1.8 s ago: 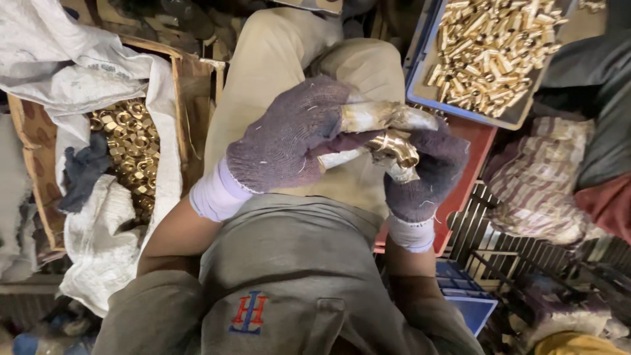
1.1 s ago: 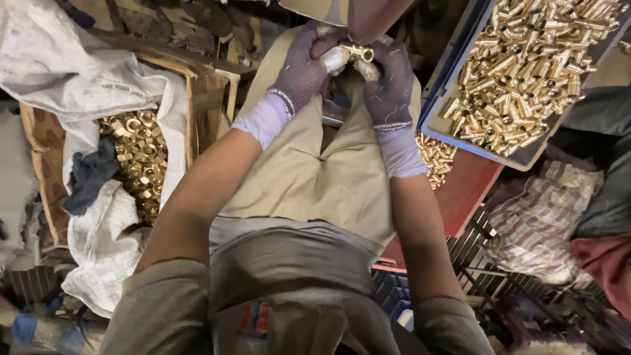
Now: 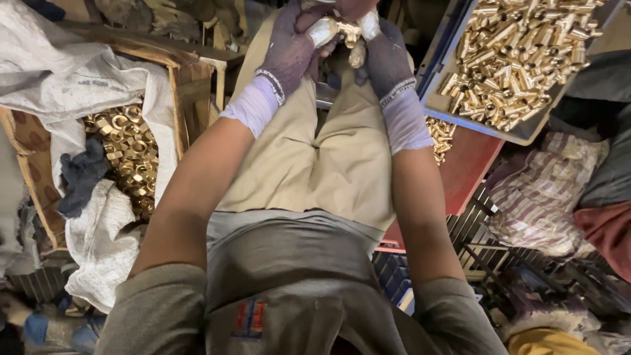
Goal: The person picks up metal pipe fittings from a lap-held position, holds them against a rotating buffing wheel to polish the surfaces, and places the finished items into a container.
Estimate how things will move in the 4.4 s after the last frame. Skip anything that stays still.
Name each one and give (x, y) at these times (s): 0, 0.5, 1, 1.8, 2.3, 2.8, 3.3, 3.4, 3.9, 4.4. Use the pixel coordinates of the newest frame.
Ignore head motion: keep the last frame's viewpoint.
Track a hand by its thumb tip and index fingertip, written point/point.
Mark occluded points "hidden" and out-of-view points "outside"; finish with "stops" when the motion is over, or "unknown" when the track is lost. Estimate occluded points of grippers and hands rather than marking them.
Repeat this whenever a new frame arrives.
brass tee pipe fitting: (348, 32) (391, 110) (464, 149) hidden hidden hidden hidden hidden hidden hidden
brass tee pipe fitting: hidden hidden hidden hidden (444, 101) (337, 128) (376, 151) (370, 138) (362, 42) (347, 33)
left hand: (327, 26)/(326, 10) (368, 122)/(366, 83) (400, 126)/(405, 96) (285, 67)/(296, 48) (293, 70)/(296, 56) (311, 120)/(309, 88) (347, 162)/(355, 124) (351, 155)/(361, 123) (353, 41)/(352, 28) (338, 38)/(340, 25)
right hand: (369, 25)/(360, 28) (409, 122)/(410, 109) (462, 166)/(477, 158) (421, 98)/(426, 89) (449, 108)/(453, 102) (355, 159)/(369, 132) (370, 158)/(386, 143) (368, 147)/(380, 132) (374, 60)/(372, 27) (363, 24)/(364, 13)

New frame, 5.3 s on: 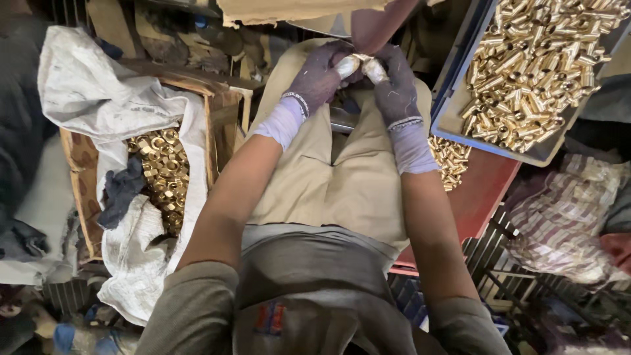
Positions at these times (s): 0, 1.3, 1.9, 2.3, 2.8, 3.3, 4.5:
brass tee pipe fitting: (361, 59) (428, 215) (432, 212) (368, 80) (361, 61) (363, 62) hidden
left hand: (355, 59)/(355, 50) (386, 217)/(407, 200) (394, 202)/(410, 191) (354, 83)/(351, 56) (348, 63)/(349, 49) (351, 61)/(348, 53) (336, 96)/(331, 86)
right hand: (370, 64)/(373, 49) (408, 223)/(454, 189) (424, 207)/(461, 203) (384, 91)/(382, 72) (371, 63)/(382, 44) (371, 63)/(372, 60) (467, 161)/(465, 166)

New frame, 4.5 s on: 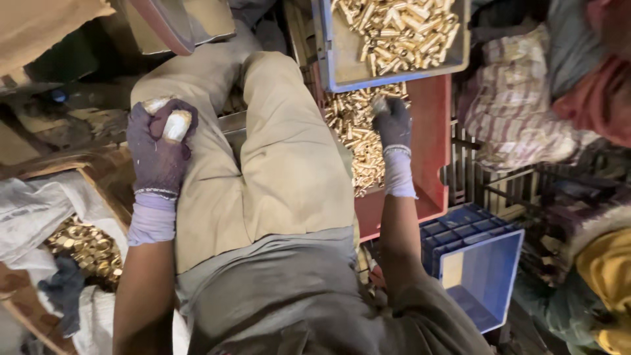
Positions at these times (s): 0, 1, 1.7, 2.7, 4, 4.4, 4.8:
brass tee pipe fitting: hidden hidden (225, 130) (195, 41) (195, 26) (207, 102) (223, 129)
left hand: (182, 112)/(174, 105) (175, 116)/(175, 105) (205, 149)/(200, 123) (182, 52)/(176, 38) (170, 41)/(170, 34) (191, 109)/(191, 95) (191, 148)/(180, 111)
right hand: (376, 95)/(380, 100) (404, 41)/(398, 37) (241, 140)/(230, 112) (208, 44)/(200, 26) (231, 47)/(218, 28) (223, 98)/(221, 90) (227, 130)/(214, 102)

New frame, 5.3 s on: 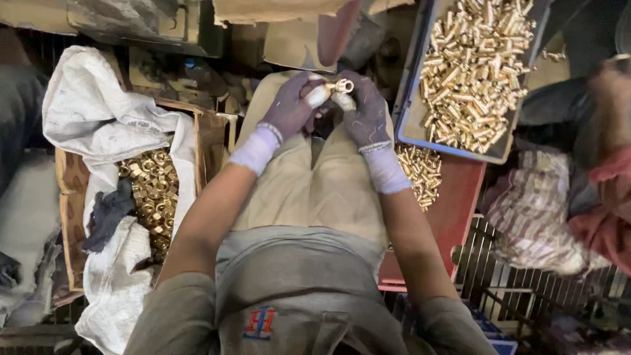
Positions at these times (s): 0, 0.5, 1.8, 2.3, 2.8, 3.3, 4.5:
brass tee pipe fitting: (340, 87) (328, 66) (326, 80) (328, 72) (395, 155) hidden hidden
left hand: (323, 92)/(324, 84) (315, 70)/(314, 63) (313, 69)/(314, 63) (313, 72)/(317, 63) (376, 155)/(380, 130) (291, 96)/(289, 97) (303, 112)/(308, 97)
right hand: (337, 95)/(344, 78) (330, 71)/(338, 61) (344, 82)/(338, 56) (330, 78)/(327, 74) (398, 159)/(409, 140) (429, 163)/(440, 159) (343, 107)/(349, 88)

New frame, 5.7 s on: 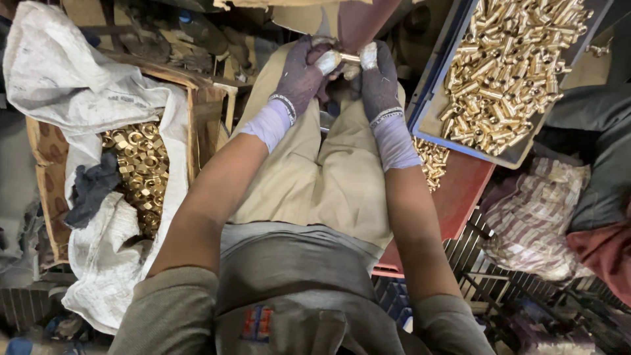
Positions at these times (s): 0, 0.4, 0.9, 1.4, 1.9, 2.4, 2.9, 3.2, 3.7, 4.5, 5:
brass tee pipe fitting: (349, 59) (347, 59) (353, 54) (371, 141) (357, 98) (356, 53) (351, 53) (356, 50) (354, 61) (370, 119) (434, 161)
left hand: (334, 57)/(333, 44) (332, 56)/(331, 45) (334, 56)/(327, 42) (354, 136)/(361, 103) (344, 100)/(350, 79) (341, 59)/(332, 36) (345, 55)/(336, 35) (344, 58)/(329, 30) (345, 59)/(343, 36) (359, 125)/(357, 94) (352, 146)/(349, 134)
right hand: (366, 51)/(361, 49) (359, 56)/(356, 52) (369, 42)/(359, 64) (345, 147)/(352, 117) (365, 111)/(366, 81) (357, 61)/(365, 45) (365, 55)/(366, 42) (367, 68)/(367, 42) (363, 59)/(362, 50) (383, 131)/(395, 113) (445, 178)/(460, 158)

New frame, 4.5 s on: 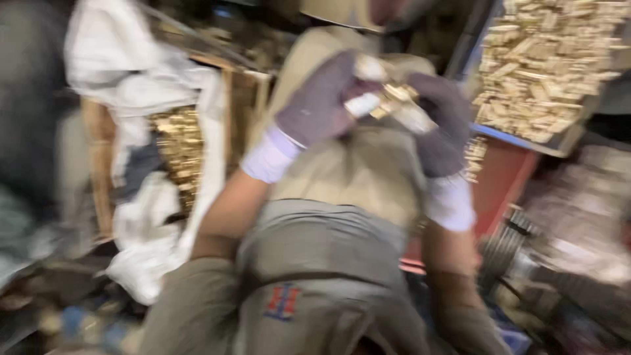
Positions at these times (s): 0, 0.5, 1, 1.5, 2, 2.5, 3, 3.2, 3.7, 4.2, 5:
brass tee pipe fitting: (393, 98) (462, 149) hidden hidden hidden hidden hidden hidden hidden hidden hidden
brass tee pipe fitting: hidden hidden hidden hidden (459, 135) (390, 123) (398, 71) (391, 42) (384, 42) (386, 44) (385, 98)
left hand: (382, 102)/(381, 74) (376, 127)/(372, 116) (327, 89)/(316, 84) (321, 85)/(320, 66) (377, 124)/(386, 98) (374, 126)/(383, 103) (377, 71)/(382, 51) (378, 45)/(379, 23) (371, 41)/(370, 30) (376, 38)/(374, 34) (387, 89)/(393, 69)
right hand: (406, 111)/(419, 93) (475, 167)/(491, 145) (515, 147)/(527, 142) (543, 79)/(553, 80) (476, 157)/(484, 134) (386, 140)/(394, 116) (396, 80)/(411, 63) (407, 58)/(403, 36) (397, 38)/(405, 24) (404, 48)/(399, 34) (395, 99)/(394, 87)

